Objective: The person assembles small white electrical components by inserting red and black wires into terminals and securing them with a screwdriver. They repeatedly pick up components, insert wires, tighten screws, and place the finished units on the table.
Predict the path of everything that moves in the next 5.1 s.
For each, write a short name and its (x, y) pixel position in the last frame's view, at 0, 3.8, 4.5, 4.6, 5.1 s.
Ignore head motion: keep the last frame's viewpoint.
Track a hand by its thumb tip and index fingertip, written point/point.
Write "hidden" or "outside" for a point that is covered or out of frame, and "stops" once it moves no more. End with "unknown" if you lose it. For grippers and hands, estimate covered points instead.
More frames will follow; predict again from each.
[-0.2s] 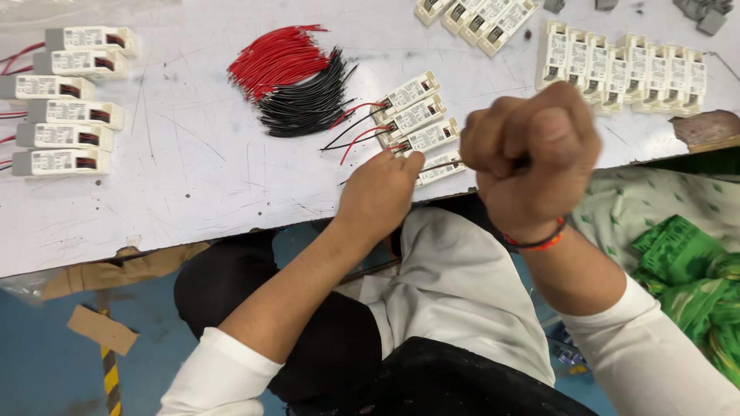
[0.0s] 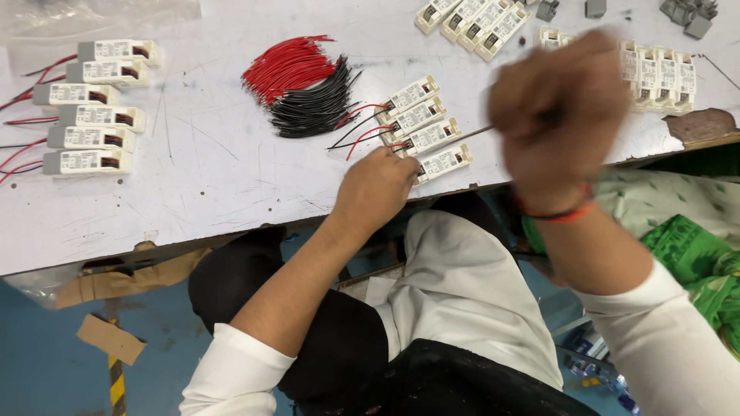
green-handled screwdriver: (486, 129) hidden (467, 97) (464, 101) (448, 78)

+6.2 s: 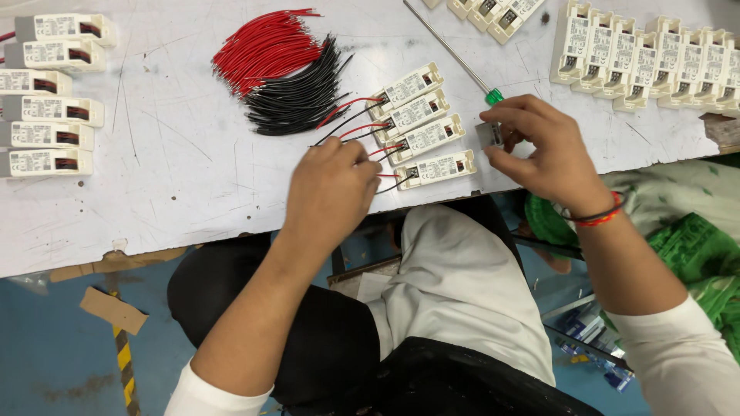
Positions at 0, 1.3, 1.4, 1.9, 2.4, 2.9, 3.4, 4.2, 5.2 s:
green-handled screwdriver: (476, 80) (739, 100) (695, 118) (500, 198) (465, 200) (722, 205) (547, 175) (515, 167) (460, 161)
short red wire: (382, 176) (393, 159) (400, 161) (421, 205) (410, 200) (400, 196) (392, 192) (397, 188) (396, 188)
left hand: (375, 177)/(376, 172) (361, 172)/(343, 169) (366, 178)/(346, 174) (409, 202)/(408, 181) (440, 175)/(442, 160) (368, 177)/(364, 169) (387, 193)/(380, 196) (390, 193)/(382, 196) (394, 193)/(382, 196)
right hand: (490, 149)/(485, 117) (711, 98)/(718, 86) (681, 141)/(694, 122) (466, 210)/(465, 198) (455, 218)/(455, 208) outside/(739, 213) outside/(669, 178) (726, 139)/(626, 160) (582, 83)/(558, 145)

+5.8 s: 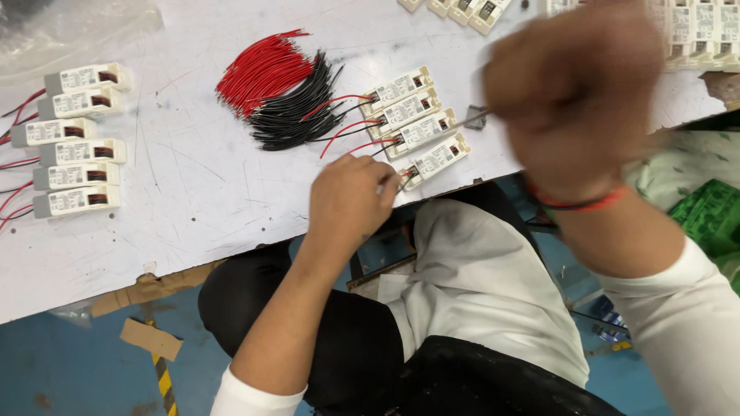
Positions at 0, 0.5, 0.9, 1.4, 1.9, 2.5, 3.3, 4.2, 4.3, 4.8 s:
green-handled screwdriver: (483, 116) (555, 73) (477, 70) (470, 77) stops
white electrical component: (434, 162) (425, 162) (426, 162) (436, 166) (429, 164) (432, 159) (434, 160) (429, 177) stops
short red wire: (401, 176) (397, 173) (396, 174) (401, 175) hidden hidden hidden (387, 200) (387, 201) hidden
grey plastic end cap: (475, 118) (475, 118) (475, 118) (488, 120) (403, 173) (402, 174) (408, 173) (397, 191) stops
left hand: (396, 176)/(389, 176) (402, 185)/(395, 178) (394, 181)/(385, 185) (398, 182)/(393, 179) (398, 178)/(398, 163) (395, 178)/(397, 175) (395, 178)/(397, 176) (402, 202)/(395, 180) (403, 202)/(395, 178) (404, 205)/(401, 178)
right hand: (605, 51)/(575, 105) (658, 74)/(650, 77) (527, 98)/(544, 73) (481, 130)/(493, 101) (419, 191)/(396, 166) (418, 191)/(404, 173) (421, 192)/(409, 178) (411, 203)/(404, 173) (412, 202)/(403, 171) (417, 202)/(408, 175)

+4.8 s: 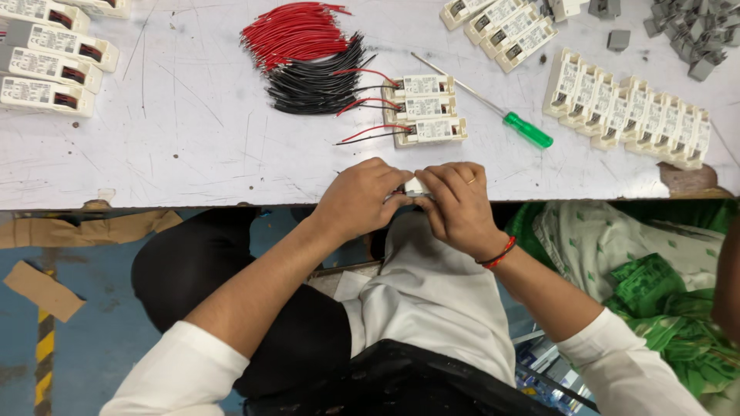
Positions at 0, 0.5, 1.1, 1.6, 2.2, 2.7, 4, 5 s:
white electrical component: (430, 186) (460, 179) (455, 197) (449, 195) (79, 127) (27, 104) (71, 103) (71, 103)
white electrical component: (430, 132) (430, 132) (430, 132) (430, 132) (430, 132) (430, 132) (429, 162) (432, 154)
short red wire: hidden hidden (531, 126) (520, 130) (161, 111) outside outside hidden
grey plastic end cap: (404, 190) (460, 175) (478, 177) (473, 174) (27, 112) outside (25, 94) (25, 94)
left hand: (405, 202)/(409, 176) (435, 201)/(403, 135) (442, 219)/(446, 155) (445, 217)/(439, 142) (64, 105)/(52, 110) (46, 101)/outside (395, 167)/(397, 165) (395, 166)/(395, 161)
right hand: (418, 201)/(419, 173) (468, 179)/(456, 161) (548, 118)/(485, 165) (530, 94)/(473, 152) (534, 118)/(496, 146) (560, 63)/(533, 83) outside (506, 116)/(508, 88)

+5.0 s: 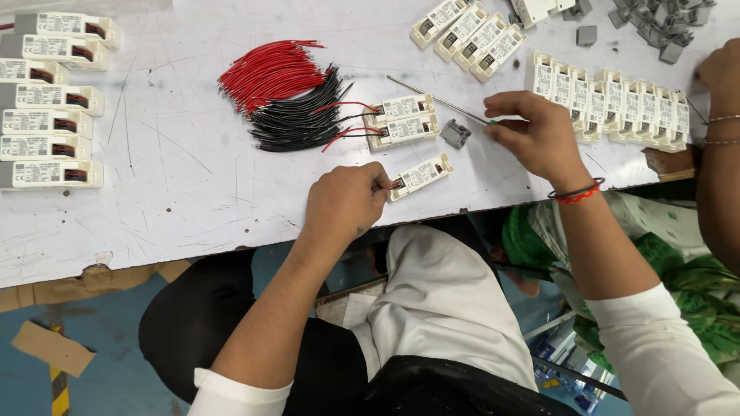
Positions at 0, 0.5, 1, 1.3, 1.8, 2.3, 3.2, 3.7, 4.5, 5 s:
grey plastic end cap: (452, 138) (474, 120) (484, 123) (481, 125) (474, 130) (467, 120) (468, 132) (464, 134) (438, 156) (388, 189)
grey plastic end cap: (460, 132) (482, 116) (489, 119) (486, 122) (479, 125) (479, 115) (475, 122) (457, 110) stops
right hand: (486, 132)/(485, 106) (475, 134)/(486, 109) (470, 131)/(473, 119) (467, 131)/(476, 117) (470, 130)/(478, 116) (474, 126)/(482, 103) (473, 145)/(496, 122) (478, 137)/(475, 119) (444, 166)/(446, 144) (404, 201)/(391, 186)

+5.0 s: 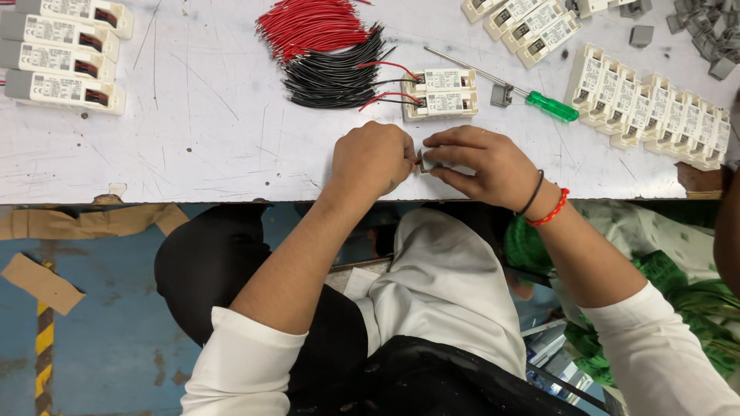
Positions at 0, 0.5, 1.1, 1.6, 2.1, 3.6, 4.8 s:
right hand: (437, 176)/(429, 158) (435, 178)/(425, 163) (477, 89)/(450, 134) (440, 177)/(431, 161) (442, 175)/(434, 159) (437, 183)/(432, 162) (475, 73)/(451, 123)

